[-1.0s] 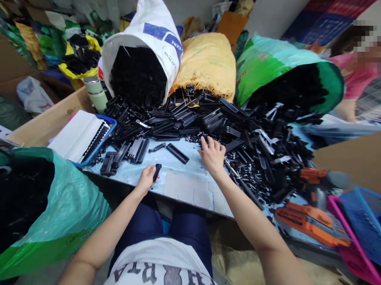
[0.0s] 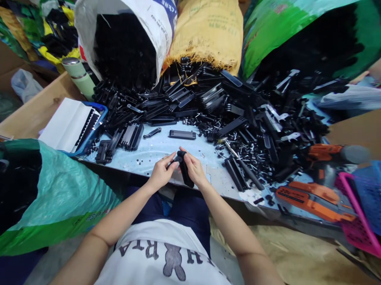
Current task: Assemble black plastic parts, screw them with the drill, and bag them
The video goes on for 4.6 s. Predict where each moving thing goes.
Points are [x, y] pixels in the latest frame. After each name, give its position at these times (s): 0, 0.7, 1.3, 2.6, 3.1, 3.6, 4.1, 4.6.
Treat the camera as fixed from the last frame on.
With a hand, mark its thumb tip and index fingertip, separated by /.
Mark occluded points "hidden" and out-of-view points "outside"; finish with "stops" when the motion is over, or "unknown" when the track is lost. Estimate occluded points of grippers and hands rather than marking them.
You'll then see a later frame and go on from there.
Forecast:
short black plastic link: [173, 162] [174, 172] [175, 180] [170, 174] stops
slotted black plastic plate: [185, 168] [171, 155] [181, 166] [185, 169] [176, 166] stops
left hand: [176, 164]/[178, 154] [168, 159]/[169, 149] [176, 165]/[182, 160] [195, 160]/[196, 151] [186, 128]/[187, 126] [161, 159]/[162, 159] [162, 163]/[162, 166] [164, 164]/[164, 165]
right hand: [186, 156]/[180, 148] [173, 158]/[171, 146] [270, 118]/[275, 117] [197, 180]/[199, 176] [201, 135]/[199, 135] [197, 162]/[195, 160] [196, 169]/[192, 170] [192, 170]/[189, 167]

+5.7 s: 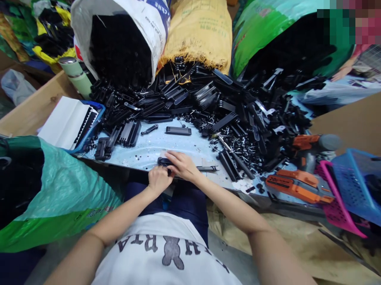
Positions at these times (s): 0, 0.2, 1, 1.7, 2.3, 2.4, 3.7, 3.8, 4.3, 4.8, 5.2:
slotted black plastic plate: [165, 162] [162, 162] [182, 178] [175, 146] [167, 137] stops
slotted black plastic plate: [178, 131] [178, 131] [178, 131] [177, 130] [187, 161] [191, 162] [183, 151] [182, 151] [182, 151] [175, 160] [180, 161]
short black plastic link: [149, 129] [149, 129] [149, 129] [149, 129] [151, 125] [154, 127] [177, 153] [177, 152] [177, 150] hidden hidden
long thin black plastic arm: [204, 169] [204, 169] [195, 181] hidden hidden hidden hidden hidden hidden hidden hidden
left hand: [172, 171]/[167, 173] [168, 171]/[164, 174] [184, 175]/[173, 171] [183, 152]/[177, 139] [155, 128]/[151, 128] [155, 132]/[154, 132] [176, 159]/[180, 148] [175, 157]/[179, 146] [174, 151]/[180, 142] [170, 160]/[174, 149] [174, 161]/[179, 157]
right hand: [172, 168]/[167, 157] [163, 165]/[158, 157] [197, 182]/[206, 179] [182, 130]/[177, 121] [184, 152]/[192, 141] [186, 151]/[196, 141] [183, 158]/[179, 142] [182, 157]/[179, 140] [180, 157]/[184, 139] [203, 139]/[203, 131] [243, 123]/[240, 122]

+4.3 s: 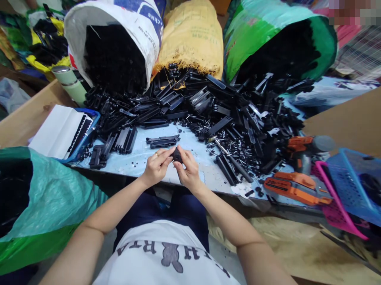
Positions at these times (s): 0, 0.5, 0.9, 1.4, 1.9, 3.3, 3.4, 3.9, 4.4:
slotted black plastic plate: [178, 156] [173, 164] [178, 165] [176, 164] [176, 164] [165, 164] stops
short black plastic link: [173, 155] hidden hidden hidden hidden [167, 171] stops
long thin black plastic arm: hidden hidden hidden hidden hidden [205, 167] [206, 168] [191, 175] [189, 170]
left hand: [170, 157]/[176, 147] [167, 164]/[170, 153] [171, 165]/[176, 161] [169, 166]/[173, 161] [171, 167]/[175, 161] [189, 172]/[191, 168] [189, 173]/[192, 168] [178, 166]/[181, 161] [182, 177]/[179, 165]
right hand: [176, 162]/[179, 143] [199, 142]/[199, 134] [239, 125]/[235, 124] [220, 112]/[224, 102] [203, 129]/[199, 129] [235, 151]/[235, 154] [252, 137]/[254, 135] [192, 179]/[192, 174] [190, 174]/[190, 170]

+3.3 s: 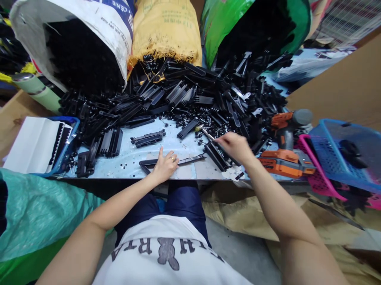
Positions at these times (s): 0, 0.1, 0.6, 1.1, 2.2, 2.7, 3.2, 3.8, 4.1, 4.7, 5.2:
slotted black plastic plate: [152, 162] [152, 163] [154, 161] [152, 164] [162, 160] [162, 160] [166, 161] [169, 164] [167, 165] [164, 184] [155, 166]
short black plastic link: [146, 169] [146, 169] [146, 169] [146, 169] [146, 169] [146, 169] [151, 178] hidden hidden hidden hidden
long thin black plastic arm: [190, 160] [190, 160] [178, 170] [172, 166] [181, 166] [181, 166] [181, 166] [180, 164] [173, 166] [171, 182] hidden
left hand: [177, 166]/[179, 162] [177, 167]/[180, 162] [166, 163]/[168, 157] [170, 173]/[166, 161] [149, 159]/[147, 160] [151, 159]/[151, 156] [160, 164]/[161, 157] [169, 160]/[163, 161] [166, 158]/[159, 162] [159, 177]/[153, 180] [158, 182]/[156, 158]
right hand: [218, 139]/[219, 142] [231, 123]/[233, 121] [181, 173]/[181, 168] [176, 168]/[177, 164] [201, 141]/[201, 142] [185, 151]/[184, 148] [177, 161]/[177, 162] [182, 168]/[192, 165] [171, 175]/[175, 158] [179, 188]/[188, 179] [138, 151]/[137, 146]

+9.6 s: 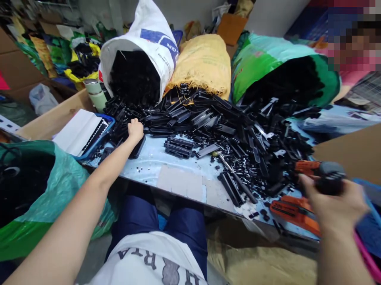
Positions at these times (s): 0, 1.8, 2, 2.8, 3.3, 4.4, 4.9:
slotted black plastic plate: hidden hidden [333, 186] [190, 176] [190, 170] hidden [195, 181]
short black plastic link: hidden hidden [152, 129] [171, 175] [170, 173] [170, 177] [170, 170]
left hand: [140, 127]/[139, 127] [139, 128]/[140, 128] [151, 134]/[151, 131] [175, 178]/[172, 184] [169, 176]/[172, 167] [162, 176]/[169, 172] [168, 176]/[167, 169]

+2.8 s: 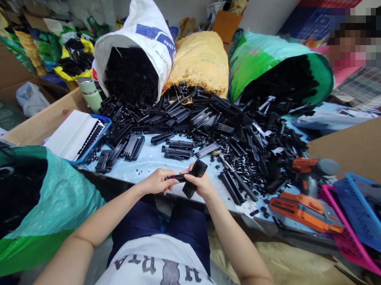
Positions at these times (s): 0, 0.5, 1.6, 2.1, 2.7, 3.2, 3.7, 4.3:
left hand: [180, 181]/[176, 187] [171, 178]/[174, 168] [165, 179]/[172, 174] [171, 178]/[170, 171] [171, 177]/[170, 168] [172, 187]/[175, 177] stops
right hand: [186, 176]/[191, 171] [184, 176]/[190, 170] [155, 120]/[151, 118] outside outside outside outside [371, 229]/outside

